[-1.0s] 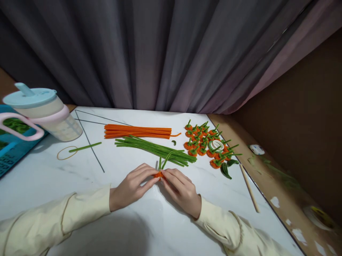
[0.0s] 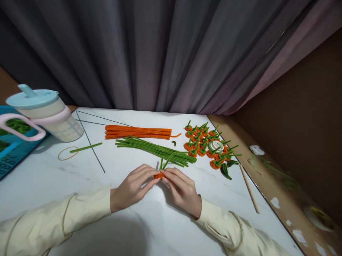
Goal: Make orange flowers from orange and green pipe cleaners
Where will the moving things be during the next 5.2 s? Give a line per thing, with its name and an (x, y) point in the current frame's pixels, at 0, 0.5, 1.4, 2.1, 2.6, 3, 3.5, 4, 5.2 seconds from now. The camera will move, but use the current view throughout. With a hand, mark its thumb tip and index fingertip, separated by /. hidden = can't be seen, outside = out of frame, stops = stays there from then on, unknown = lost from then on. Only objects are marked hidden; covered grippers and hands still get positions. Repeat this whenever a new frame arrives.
orange pipe-cleaner flower with green stem: (159, 175) (159, 175) (159, 175) (159, 178) (158, 181) (159, 182) (160, 174) stops
left hand: (157, 179)/(163, 176) (157, 179)/(163, 175) (155, 181)/(158, 171) (155, 183)/(158, 176) (155, 185)/(159, 180) (155, 186)/(159, 180) (157, 176)/(161, 165) (158, 171)/(163, 168) (161, 178)/(160, 171)
right hand: (166, 180)/(159, 172) (167, 180)/(158, 172) (163, 180)/(157, 172) (166, 181)/(159, 180) (169, 184)/(158, 184) (169, 186)/(158, 185) (164, 180)/(163, 173) (166, 181)/(162, 170) (171, 177)/(165, 175)

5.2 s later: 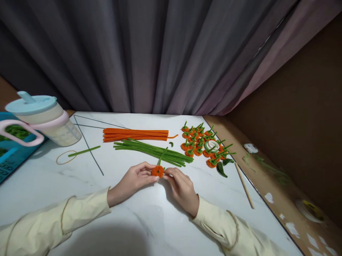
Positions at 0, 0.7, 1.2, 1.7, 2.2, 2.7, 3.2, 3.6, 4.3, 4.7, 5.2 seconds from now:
orange pipe-cleaner flower with green stem: (158, 171) (157, 177) (157, 176) (157, 178) (156, 179) (155, 179) (155, 181) (154, 180) (155, 180) (157, 183) (156, 188)
left hand: (158, 177)/(157, 171) (158, 183)/(156, 184) (157, 181)/(157, 178) (158, 181)/(160, 176) (157, 184)/(160, 177) (154, 182)/(161, 177) (154, 183)/(161, 179) (155, 183)/(160, 176) (156, 184)/(162, 177) (156, 182)/(162, 182) (159, 184)/(156, 185)
right hand: (168, 177)/(162, 174) (169, 181)/(160, 183) (167, 181)/(161, 181) (169, 182)/(157, 182) (168, 185)/(157, 183) (167, 185)/(157, 179) (169, 187)/(156, 183) (166, 186)/(157, 178) (161, 189)/(157, 184) (164, 189)/(156, 187) (164, 194)/(156, 191)

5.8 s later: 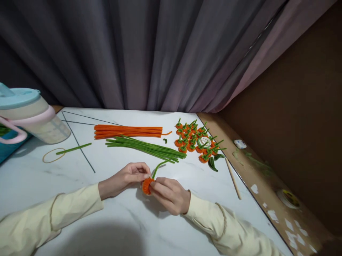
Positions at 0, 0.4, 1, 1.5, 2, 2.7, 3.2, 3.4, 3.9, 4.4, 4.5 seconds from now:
left hand: (151, 176)/(148, 178) (149, 177)/(148, 181) (150, 179)/(149, 178) (152, 180)/(147, 181) (148, 180)/(148, 183) (143, 185)/(151, 191) (142, 184)/(151, 190) (140, 184)/(150, 191) (142, 187)/(146, 193) (143, 189)/(145, 193) (143, 189)/(147, 191)

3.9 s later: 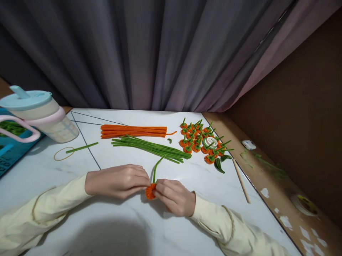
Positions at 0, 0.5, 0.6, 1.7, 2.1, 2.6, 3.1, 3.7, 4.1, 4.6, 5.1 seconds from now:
orange pipe-cleaner flower with green stem: (151, 191) (151, 192) (151, 192) (153, 183) (154, 181) (154, 181) (154, 181) (153, 185) (153, 185) stops
left hand: (146, 187)/(150, 193) (147, 189)/(150, 193) (147, 189)/(152, 191) (151, 182)/(156, 186) (152, 181)/(155, 188) (152, 181)/(158, 182) (152, 180)/(161, 172) (150, 183)/(154, 186) (151, 184)/(155, 184) (153, 183)/(158, 185) (155, 182)/(153, 192)

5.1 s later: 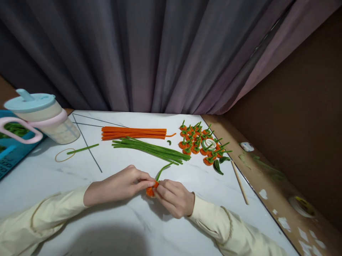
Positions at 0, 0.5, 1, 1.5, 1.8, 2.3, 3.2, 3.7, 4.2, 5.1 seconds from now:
orange pipe-cleaner flower with green stem: (152, 188) (155, 188) (155, 189) (154, 190) (154, 191) (154, 185) (156, 175) (154, 180) (153, 180) (157, 175)
left hand: (155, 183)/(152, 192) (153, 198)/(161, 185) (151, 188)/(158, 190) (152, 198)/(162, 186) (151, 197)/(158, 192) (154, 193)/(155, 181) (155, 172)/(156, 171) (153, 179)/(154, 173) (152, 179)/(154, 173) (156, 179)/(159, 174)
right hand: (159, 197)/(154, 196) (165, 199)/(154, 193) (164, 198)/(154, 194) (166, 199)/(154, 193) (163, 200)/(154, 192) (160, 190)/(155, 180) (161, 181)/(157, 173) (154, 188)/(152, 173) (157, 185)/(152, 176) (161, 180)/(157, 169)

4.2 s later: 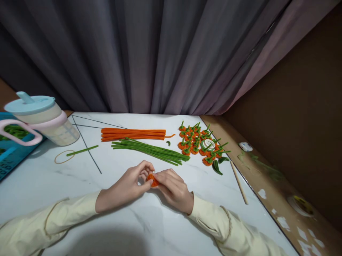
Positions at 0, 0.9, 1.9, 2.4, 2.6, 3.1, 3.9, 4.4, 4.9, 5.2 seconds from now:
orange pipe-cleaner flower with green stem: (152, 181) (156, 176) (158, 172) (159, 172) (158, 173) (159, 178) (159, 177) (159, 178) (157, 178) (156, 179)
left hand: (152, 180)/(153, 174) (155, 180)/(159, 175) (149, 175)/(153, 171) (150, 177)/(156, 172) (150, 177)/(155, 173) (151, 179)/(156, 178) (151, 180)/(159, 176) (150, 183)/(153, 183) (149, 180)/(152, 183) (149, 179)/(153, 180)
right hand: (156, 186)/(151, 177) (160, 180)/(156, 169) (162, 176)/(160, 167) (162, 176)/(159, 169) (161, 178)/(159, 169) (157, 184)/(154, 173) (158, 182)/(156, 172) (158, 184)/(157, 172) (158, 184)/(156, 181) (156, 187)/(155, 181)

